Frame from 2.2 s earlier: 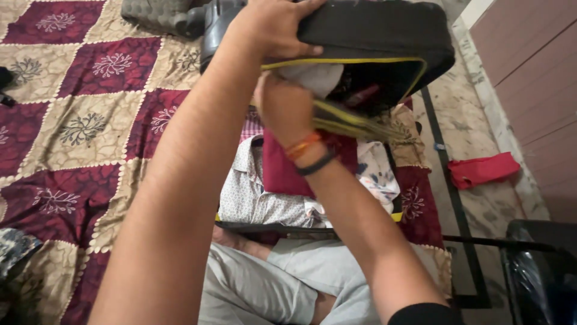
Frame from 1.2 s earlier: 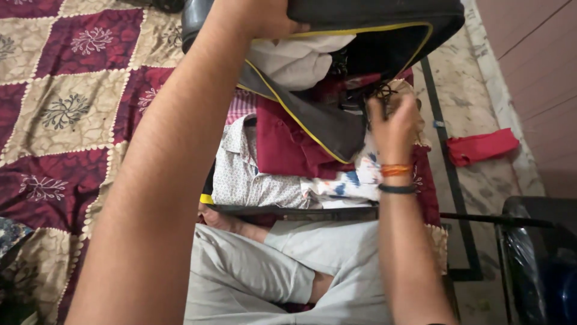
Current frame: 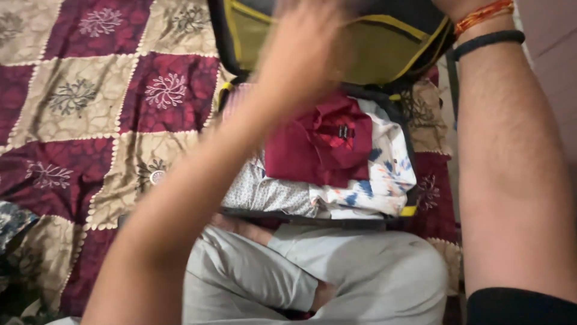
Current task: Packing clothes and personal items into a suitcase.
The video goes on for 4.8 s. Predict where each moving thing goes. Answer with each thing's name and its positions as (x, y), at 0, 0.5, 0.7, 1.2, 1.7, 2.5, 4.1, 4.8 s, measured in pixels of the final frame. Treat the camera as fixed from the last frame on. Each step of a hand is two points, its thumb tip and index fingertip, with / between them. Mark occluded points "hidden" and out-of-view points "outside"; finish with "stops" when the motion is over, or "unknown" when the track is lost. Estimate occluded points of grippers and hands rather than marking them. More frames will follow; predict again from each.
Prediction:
black suitcase with yellow-trimmed grey lining: hidden (317, 95) (324, 93) (314, 118) (313, 129) (305, 124) (311, 127) (318, 125)
left hand: (339, 77)/(336, 61) (327, 233)/(333, 224) (292, 210)/(302, 201) (139, 125)/(158, 118) (154, 135)/(165, 130) (373, 137)/(361, 116) (206, 129)/(200, 134) (204, 152)/(186, 140)

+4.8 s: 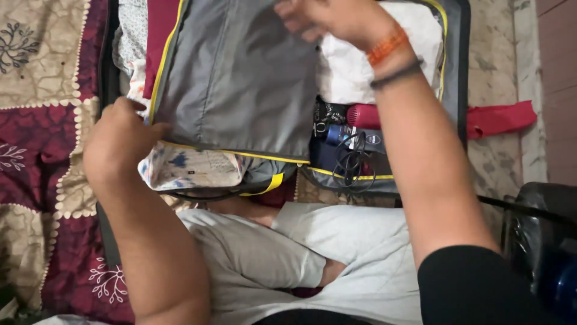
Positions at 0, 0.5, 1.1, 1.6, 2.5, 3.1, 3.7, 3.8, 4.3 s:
pink hair dryer with black cord: (362, 119) (362, 119) (362, 119) (362, 119) (362, 119) (367, 122) (373, 118) (376, 111) (316, 104)
small bottle with blue cap: (355, 138) (362, 148) (420, 143) (413, 153) (433, 148) (471, 172) stops
left hand: (163, 130)/(137, 113) (290, 127)/(277, 95) (337, 173)/(336, 163) (340, 175)/(339, 162) (341, 176)/(339, 162) (340, 177)/(338, 162) (340, 179)/(347, 163) (342, 178)/(349, 163) (333, 136)/(331, 126)
right hand: (304, 21)/(297, 17) (373, 162)/(365, 139) (423, 149)/(429, 140) (432, 151)/(428, 147) (409, 144)/(427, 138) (367, 163)/(375, 154) (386, 153)/(383, 148) (395, 150)/(388, 145) (358, 170)/(363, 141)

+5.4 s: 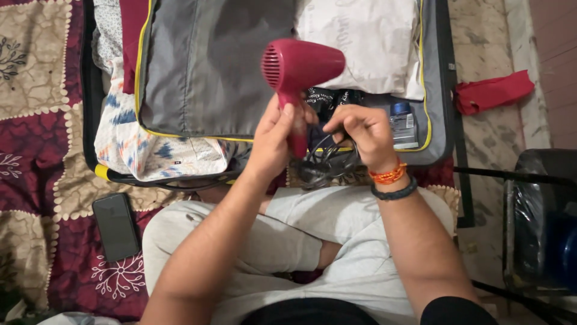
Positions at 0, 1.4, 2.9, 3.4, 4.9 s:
pink hair dryer with black cord: (296, 76) (357, 111) (398, 122) (388, 122) hidden
rolled navy garment: (331, 136) (331, 136) (331, 136) (331, 136) (351, 93)
black Calvin Klein underwear: (332, 99) (332, 99) (332, 99) (342, 99) (315, 109)
left hand: (288, 104)/(301, 94) (331, 156)/(338, 123) (370, 138)/(374, 110) (329, 116)/(334, 104) (305, 136)/(295, 104)
right hand: (349, 114)/(334, 125) (345, 122)/(356, 81) (390, 117)/(409, 107) (395, 113)/(406, 109) (365, 100)/(374, 65)

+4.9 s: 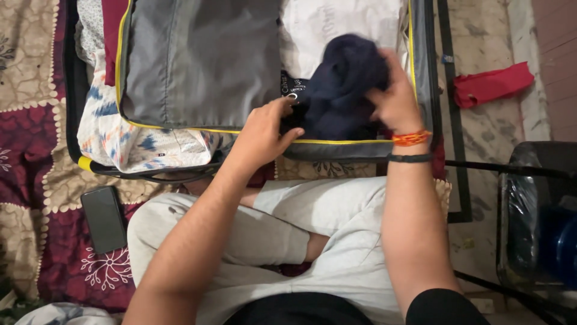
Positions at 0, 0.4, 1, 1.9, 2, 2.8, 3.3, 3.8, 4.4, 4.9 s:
rolled navy garment: (344, 86) (395, 62) (365, 98) (370, 95) (369, 96) (379, 81) stops
black Calvin Klein underwear: (292, 88) (292, 88) (292, 88) (292, 88) (292, 88) (300, 93) (306, 102) (304, 104) (308, 104) (312, 110)
left hand: (300, 131)/(290, 98) (299, 140)/(297, 121) (306, 144)/(305, 126) (306, 143)/(305, 125) (307, 143)/(304, 126) (298, 120)/(288, 118) (299, 120)/(290, 119) (310, 140)/(303, 123) (318, 149)/(296, 128) (325, 157)/(296, 147)
right hand: (362, 94)/(371, 59) (422, 69)/(428, 39) (364, 120)/(362, 100) (341, 119)/(358, 99) (343, 119)/(360, 106) (296, 106)/(288, 92) (302, 123)/(302, 122) (310, 131)/(309, 95) (313, 126)/(315, 106) (316, 117)/(320, 101)

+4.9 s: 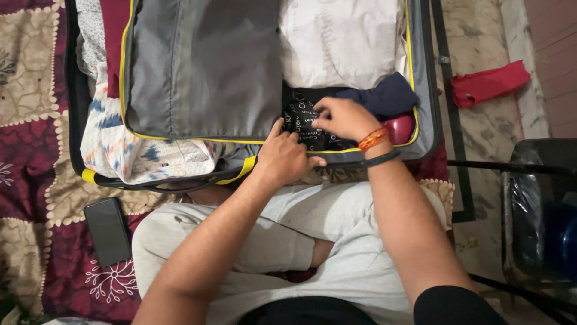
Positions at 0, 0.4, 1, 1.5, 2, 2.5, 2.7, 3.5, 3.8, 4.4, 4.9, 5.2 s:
black Calvin Klein underwear: (310, 117) (311, 115) (311, 115) (311, 115) (311, 115) (298, 123) (298, 124) (304, 123) (305, 123) (303, 128) (300, 128) (298, 127)
folded white T-shirt: (341, 41) (341, 38) (337, 24) (337, 22) (338, 30) stops
left hand: (325, 163)/(295, 154) (326, 163)/(296, 154) (321, 159)/(298, 157) (321, 162)/(300, 155) (324, 157)/(304, 148) (284, 120)/(285, 114) (282, 119)/(282, 113) (286, 122)/(284, 114) stops
right hand: (314, 124)/(318, 108) (327, 109)/(325, 89) (326, 75)/(334, 69) (310, 56)/(308, 50) (313, 101)/(312, 78) (306, 142)/(293, 102) (304, 144)/(298, 107) (295, 129)/(314, 109) (295, 128)/(309, 105) (292, 125)/(299, 104) (296, 143)/(291, 120) (292, 146)/(292, 121)

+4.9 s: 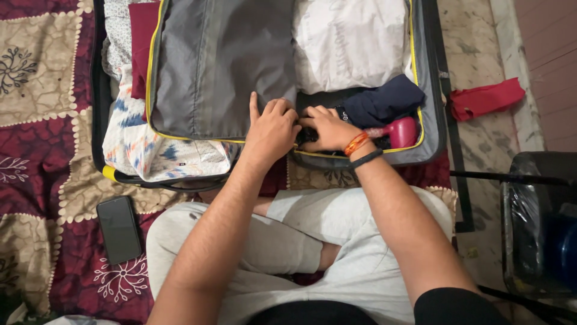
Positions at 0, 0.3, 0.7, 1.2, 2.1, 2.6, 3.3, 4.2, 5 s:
rolled navy garment: (385, 101) (385, 101) (385, 101) (377, 104) (377, 104) (377, 104) stops
black Calvin Klein underwear: (310, 132) (307, 131) (312, 127) (324, 124) stops
left hand: (297, 129)/(294, 118) (299, 130)/(294, 119) (298, 130)/(293, 119) (298, 130)/(294, 120) (335, 160)/(324, 146) (334, 161)/(323, 147) (333, 160)/(323, 146) (325, 152)/(324, 133) (174, 79)/(149, 64)
right hand: (304, 148)/(299, 125) (300, 150)/(300, 127) (299, 148)/(300, 129) (381, 123)/(372, 93) (374, 104)/(402, 90) (377, 107)/(412, 87) (392, 108)/(392, 102) (383, 118)/(389, 107) (383, 110)/(395, 101)

